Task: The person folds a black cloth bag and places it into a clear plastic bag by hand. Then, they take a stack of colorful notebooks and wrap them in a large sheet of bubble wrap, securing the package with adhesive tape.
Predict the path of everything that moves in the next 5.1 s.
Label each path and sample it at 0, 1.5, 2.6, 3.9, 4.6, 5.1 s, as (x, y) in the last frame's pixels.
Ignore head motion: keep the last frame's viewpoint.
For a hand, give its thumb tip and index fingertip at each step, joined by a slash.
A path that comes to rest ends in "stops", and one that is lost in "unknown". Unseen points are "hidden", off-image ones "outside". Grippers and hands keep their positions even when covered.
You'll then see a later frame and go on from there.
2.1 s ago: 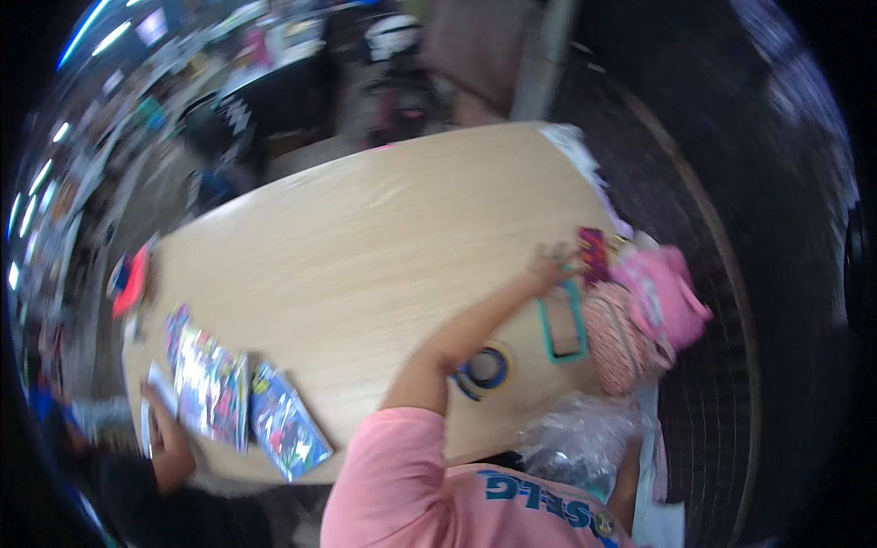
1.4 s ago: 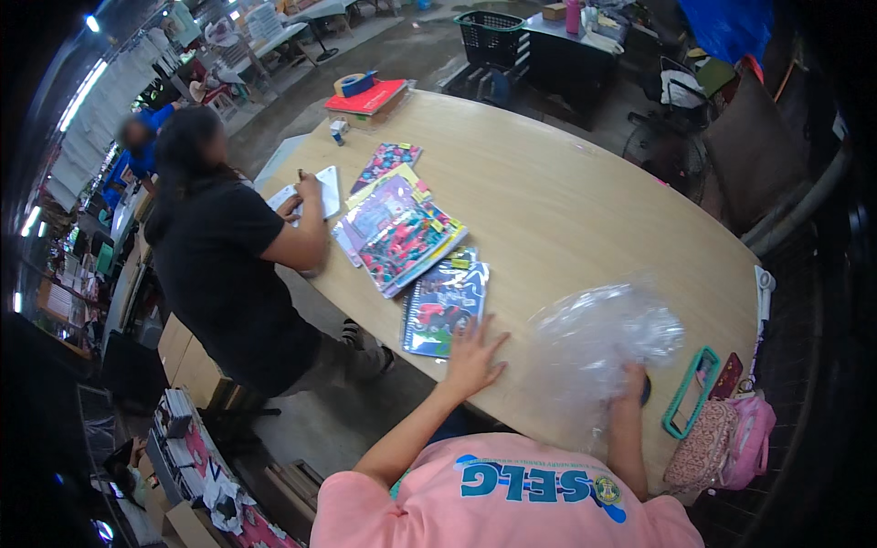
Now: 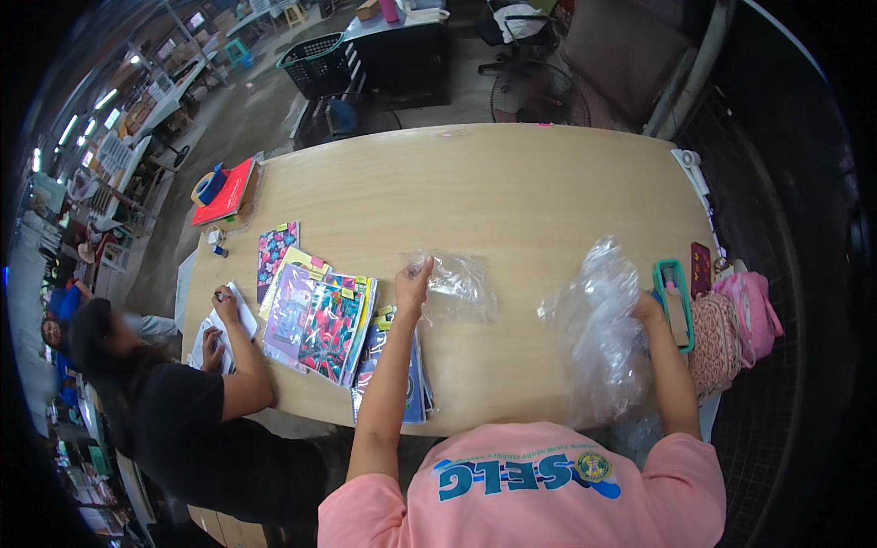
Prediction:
bunch of crumpled clear plastic: (603, 329) (570, 341) (606, 437) (587, 425) (609, 356) (563, 356)
clear plastic sheet: (452, 288) (452, 336) (527, 336) (526, 312) (497, 312) (497, 312)
clear plastic sheet: hidden hidden hidden hidden (543, 307) (525, 328)
left hand: (434, 258)/(429, 273) (410, 337)/(410, 330) (507, 336)/(504, 292) (557, 296)/(549, 275) (515, 243)/(516, 248) (519, 264)/(522, 267)
right hand: (610, 321)/(587, 294) (575, 313)/(572, 295) (627, 420)/(638, 403) (565, 410)/(551, 396) (631, 324)/(629, 311) (584, 331)/(582, 306)

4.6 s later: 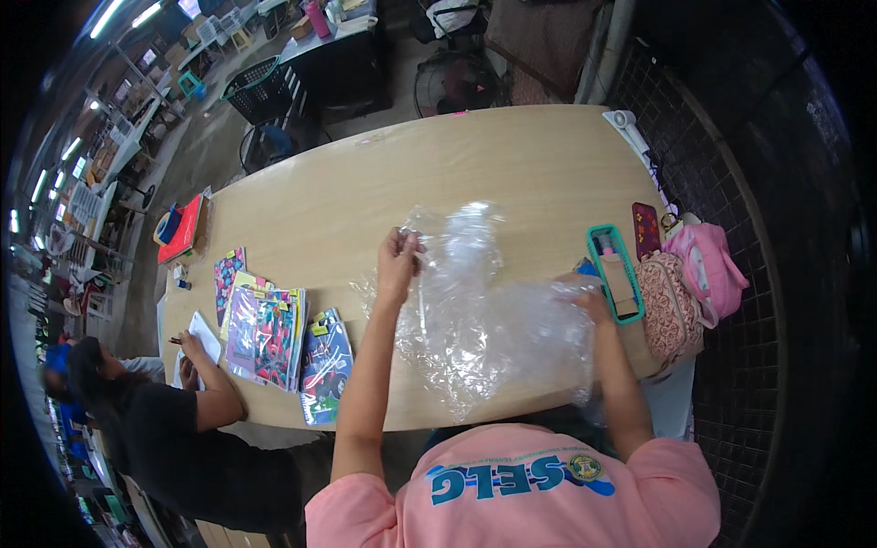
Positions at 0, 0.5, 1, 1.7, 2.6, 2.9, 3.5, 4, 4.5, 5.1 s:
bunch of crumpled clear plastic: (545, 336) (486, 341) (550, 414) (492, 393) (522, 337) (547, 386) (542, 414) (548, 420) (549, 420) (559, 424)
clear plastic sheet: (455, 295) (442, 318) (445, 330) (406, 327) (379, 323) (413, 329) (424, 326) (424, 324) (428, 322) (435, 325)
left hand: (416, 236)/(419, 241) (425, 255)/(431, 258) (414, 302)/(392, 287) (378, 355)/(392, 343) (418, 364)/(438, 340) (464, 386)/(473, 361) (424, 285)/(411, 256) (366, 278)/(355, 281) (365, 261)/(355, 251) (396, 215)/(388, 214)
right hand: (564, 300)/(562, 286) (505, 313)/(500, 288) (561, 387)/(553, 363) (490, 375)/(459, 345) (501, 373)/(469, 354) (520, 400)/(495, 376) (500, 433)/(468, 399) (497, 436)/(468, 404) (494, 447)/(469, 408) (510, 444)/(474, 412)

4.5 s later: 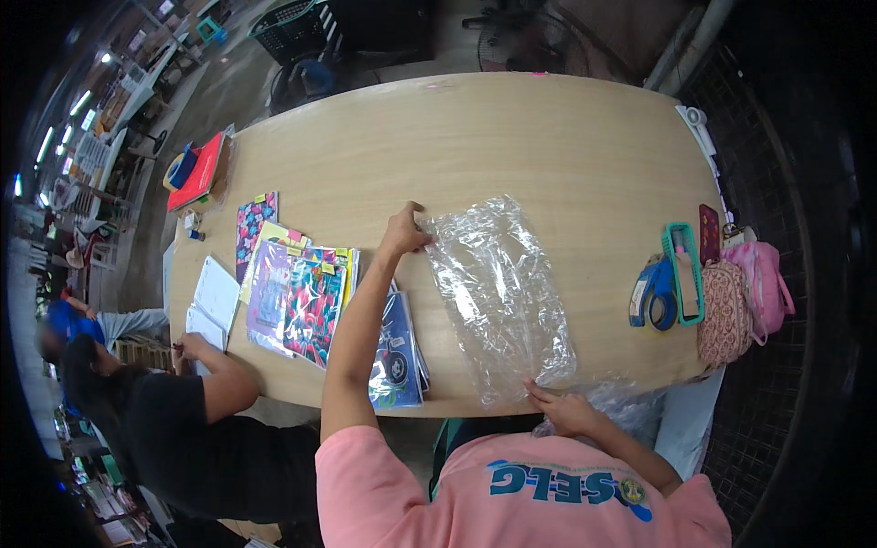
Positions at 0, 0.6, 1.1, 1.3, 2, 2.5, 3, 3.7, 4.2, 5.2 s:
bunch of crumpled clear plastic: (610, 411) (618, 416) (637, 410) (628, 425) (600, 394) (631, 417) (571, 374) (559, 407) (621, 429) (590, 400)
clear plastic sheet: hidden hidden hidden hidden (523, 377) (519, 339) (504, 338) (508, 335) (511, 330) (470, 294)
left hand: (425, 221)/(411, 207) (470, 173)/(460, 170) (519, 419)/(536, 348) (521, 412)/(539, 344) (499, 295)/(492, 306) (488, 306)/(449, 257) (485, 313)/(460, 285) (484, 344)/(443, 302) (504, 333)/(509, 307) (381, 208)/(370, 203)
right hand: (551, 436)/(529, 393) (567, 433)/(535, 398) (603, 411)/(579, 377) (618, 404)/(596, 370) (615, 360)/(601, 337) (632, 385)/(621, 358) (575, 335)/(571, 300) (560, 378)/(555, 354) (624, 410)/(595, 382) (550, 395)/(510, 355)

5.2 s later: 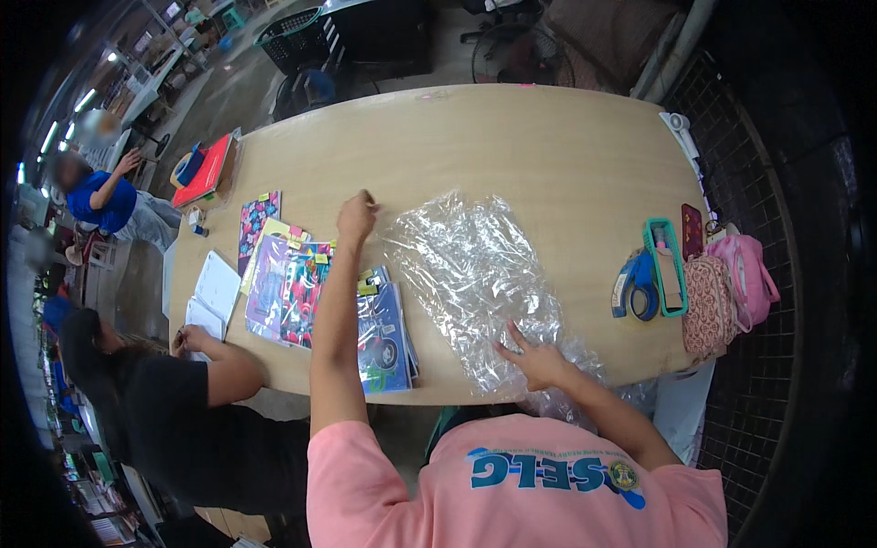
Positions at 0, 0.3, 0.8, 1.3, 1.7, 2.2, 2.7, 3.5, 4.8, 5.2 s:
bunch of crumpled clear plastic: (575, 390) (579, 386) (581, 375) hidden hidden hidden (587, 372) (604, 368) (627, 292) (606, 389)
clear plastic sheet: (459, 285) (476, 284) (409, 224) (264, 68) (227, 80) (205, 100) (203, 79) hidden hidden hidden
clear plastic sheet: hidden hidden hidden hidden hidden hidden hidden (576, 318) (528, 265) (504, 299)
left hand: (379, 205)/(370, 200) (455, 199)/(444, 211) (395, 176)/(388, 160) (222, 92)/(193, 67) (207, 102)/(167, 118) (209, 117)/(169, 137) (213, 100)/(177, 123) (560, 290)/(557, 264) (452, 251)/(450, 237) (442, 267)/(444, 263)
right hand: (536, 386)/(497, 345) (536, 386)/(497, 346) (537, 389)/(506, 339) (536, 380)/(515, 334) (532, 367)/(525, 335) (531, 374)/(523, 346) (524, 380)/(512, 345) (623, 334)/(617, 296) (633, 297)/(606, 272) (573, 386)/(557, 360)

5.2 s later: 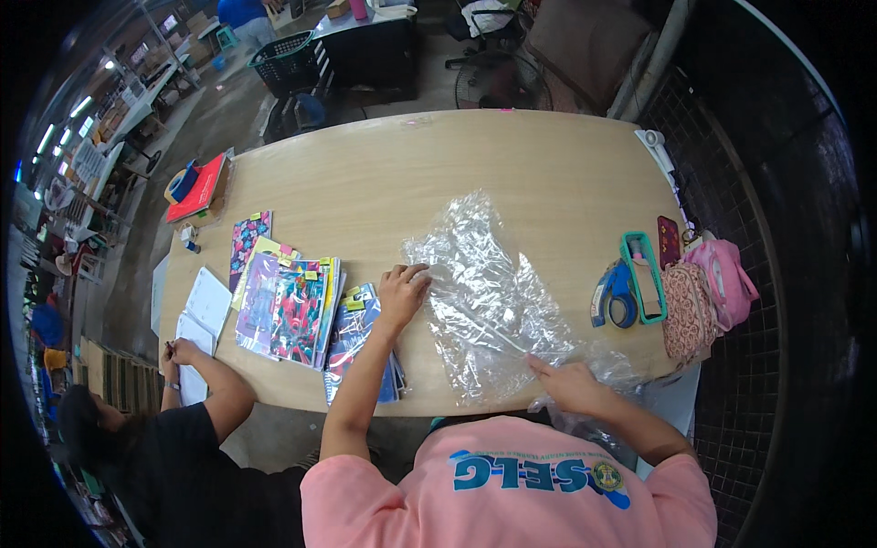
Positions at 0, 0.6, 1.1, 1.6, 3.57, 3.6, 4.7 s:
bunch of crumpled clear plastic: (589, 395) (581, 411) (598, 417) (562, 365) (590, 371) (587, 373) (558, 423)
clear plastic sheet: (486, 312) (483, 312) (477, 310) (468, 288) hidden hidden hidden
clear plastic sheet: hidden hidden hidden (549, 356) (482, 316) (485, 320) (499, 308)
left hand: (427, 284)/(428, 279) (472, 260)/(459, 230) (499, 410)/(489, 357) (532, 320)/(528, 321) (407, 270)/(413, 281) (414, 276)/(419, 288) (508, 328)/(505, 293)
right hand: (556, 393)/(539, 369) (540, 408)/(514, 383) (568, 402)/(531, 375) (559, 331)/(556, 306) (600, 343)/(594, 335) (599, 344)/(593, 334) (540, 407)/(514, 369)

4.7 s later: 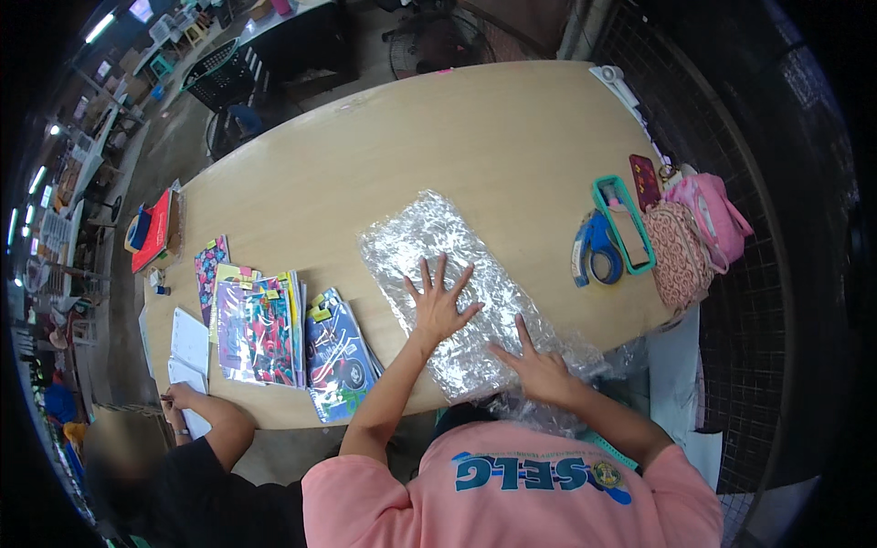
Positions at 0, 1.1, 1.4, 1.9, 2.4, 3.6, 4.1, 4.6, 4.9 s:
bunch of crumpled clear plastic: (555, 397) (578, 379) (573, 377) (567, 390) (568, 352) (578, 309) (595, 283) (526, 369) (555, 356)
clear plastic sheet: (459, 299) (444, 288) (441, 292) (445, 303) (439, 361) (439, 361) (439, 361) (439, 361) hidden
clear plastic sheet: hidden hidden hidden hidden (537, 336) (485, 269) (476, 270) (412, 246) (432, 269)
left hand: (483, 306)/(472, 270) (413, 183)/(402, 153) (432, 328)/(438, 297) (425, 367)/(394, 355) (505, 340)/(492, 314) (351, 284)/(365, 292) (358, 305)/(362, 303) (416, 344)/(421, 339) (417, 364)/(416, 366)
right hand: (533, 383)/(497, 350) (529, 384)/(497, 352) (522, 382)/(493, 350) (554, 350)/(554, 304) (549, 299)/(550, 289) (597, 244)/(591, 248) (579, 228)/(578, 229) (496, 333)/(489, 317) (534, 319)/(531, 313)

